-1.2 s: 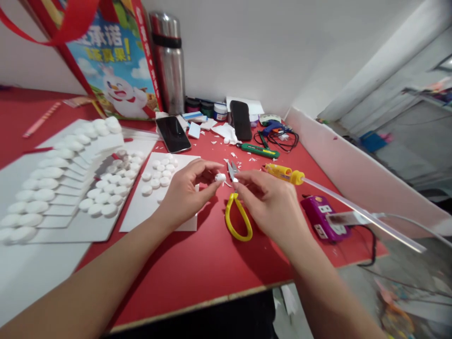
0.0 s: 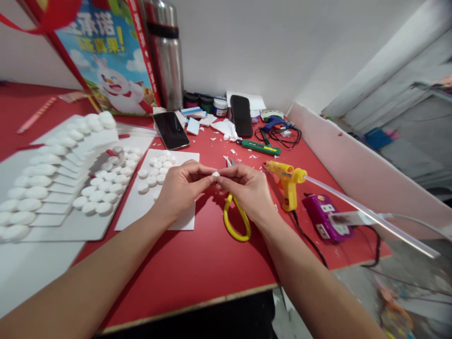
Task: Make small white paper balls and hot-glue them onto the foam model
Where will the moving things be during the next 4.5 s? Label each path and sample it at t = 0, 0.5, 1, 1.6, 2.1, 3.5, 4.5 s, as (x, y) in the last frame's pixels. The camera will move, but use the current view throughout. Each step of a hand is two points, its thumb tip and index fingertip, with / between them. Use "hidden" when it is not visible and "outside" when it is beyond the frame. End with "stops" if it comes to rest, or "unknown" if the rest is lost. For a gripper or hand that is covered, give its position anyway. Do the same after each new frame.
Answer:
scissors with yellow and red handles: (233, 193) (233, 193) (233, 193) (233, 193) (233, 193) (233, 193) (270, 185)
small white foam disc: (215, 175) (215, 176) (217, 178) (217, 173) (217, 174) (181, 184) hidden
left hand: (223, 176)/(219, 174) (222, 174)/(220, 174) (220, 176)/(220, 179) (221, 176)/(223, 172) (220, 179)/(224, 170) (183, 184)/(180, 189) (219, 173)/(219, 177)
right hand: (216, 177)/(218, 177) (216, 176)/(217, 176) (217, 177)/(219, 178) (217, 175)/(221, 173) (215, 175)/(220, 175) (242, 175)/(241, 174) (303, 187)/(267, 209)

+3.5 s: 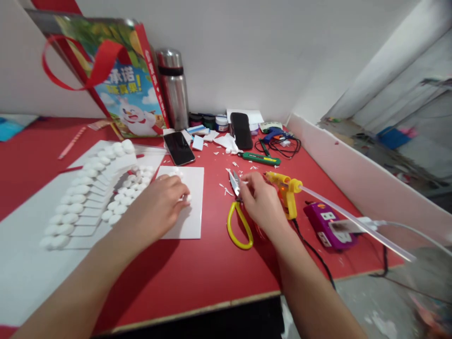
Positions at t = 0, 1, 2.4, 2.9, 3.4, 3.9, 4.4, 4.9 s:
scissors with yellow and red handles: (238, 199) (263, 198) (296, 219) (282, 215) (290, 216) (300, 220) (304, 236) (313, 235)
pile of white foam scraps: hidden (238, 178) (238, 178) (238, 178) (248, 183) (258, 190) (264, 194) (249, 210)
left hand: (190, 197)/(187, 201) (220, 187)/(221, 190) (231, 161)/(224, 152) (226, 152)/(215, 144) (241, 174)/(233, 164) (254, 178)/(252, 167) (267, 196)/(274, 196) (253, 172)/(258, 168)
right hand: (243, 186)/(242, 186) (294, 198)/(264, 219) (358, 239)/(276, 230) (320, 232)/(264, 216) (320, 231)/(274, 220) (314, 232)/(284, 222) (288, 248)/(297, 231) (296, 244)/(302, 225)

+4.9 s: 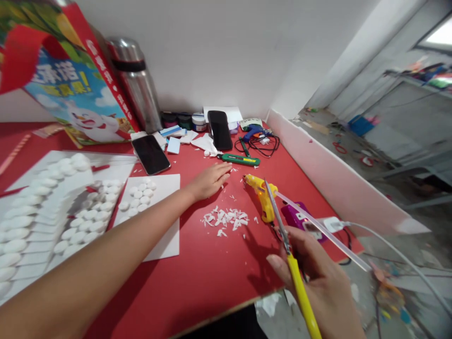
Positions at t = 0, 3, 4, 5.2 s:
scissors with yellow and red handles: (286, 241) (254, 232) (225, 194) (225, 194)
white board with loose discs: (147, 215) (147, 215) (154, 215) (195, 205)
yellow hot glue gun: (263, 190) (263, 190) (264, 183) (266, 177)
right hand: (270, 253)/(277, 230) (246, 240)/(255, 230) (262, 197)/(270, 208) (214, 226)/(219, 212)

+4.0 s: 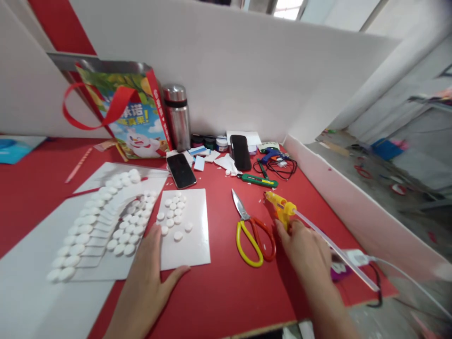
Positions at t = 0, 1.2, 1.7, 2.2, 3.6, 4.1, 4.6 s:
black smartphone in a case: (240, 153) (240, 153) (240, 153) (240, 153) (240, 153) (238, 150) (239, 136)
white board with loose discs: (182, 226) (220, 222) (225, 226) stops
white foam staircase model: (109, 224) (109, 224) (109, 224) (119, 225) (166, 230) stops
left hand: (180, 260)/(159, 226) (218, 251)/(202, 216) (41, 224)/(46, 224) (74, 220)/(85, 220) unknown
right hand: (280, 220)/(287, 232) (234, 244)/(238, 230) (214, 259)/(213, 238) (137, 293)/(150, 265) (238, 179)/(240, 189) (230, 157)/(247, 152) (227, 139)/(241, 141)

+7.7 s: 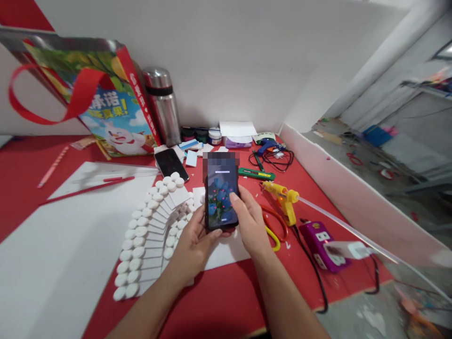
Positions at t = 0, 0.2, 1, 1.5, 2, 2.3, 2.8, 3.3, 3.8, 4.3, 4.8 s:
right hand: (232, 191)/(226, 188) (230, 192)/(227, 189) (233, 191)/(230, 193) (215, 206)/(225, 185) (239, 189)/(227, 184) stops

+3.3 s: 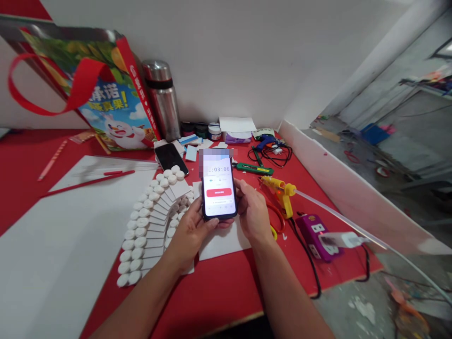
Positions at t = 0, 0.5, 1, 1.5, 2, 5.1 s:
black smartphone in a case: (218, 185) (218, 185) (219, 184) (220, 185) (220, 185) (236, 140)
left hand: (222, 216)/(216, 195) (222, 216)/(216, 195) (222, 216)/(216, 196) (222, 216)/(215, 195) (222, 216)/(217, 195) (227, 223)/(229, 227)
right hand: (241, 180)/(229, 180) (241, 181)/(229, 179) (241, 181)/(230, 180) (242, 181)/(232, 180) (238, 182)/(232, 183) (241, 116)/(242, 118)

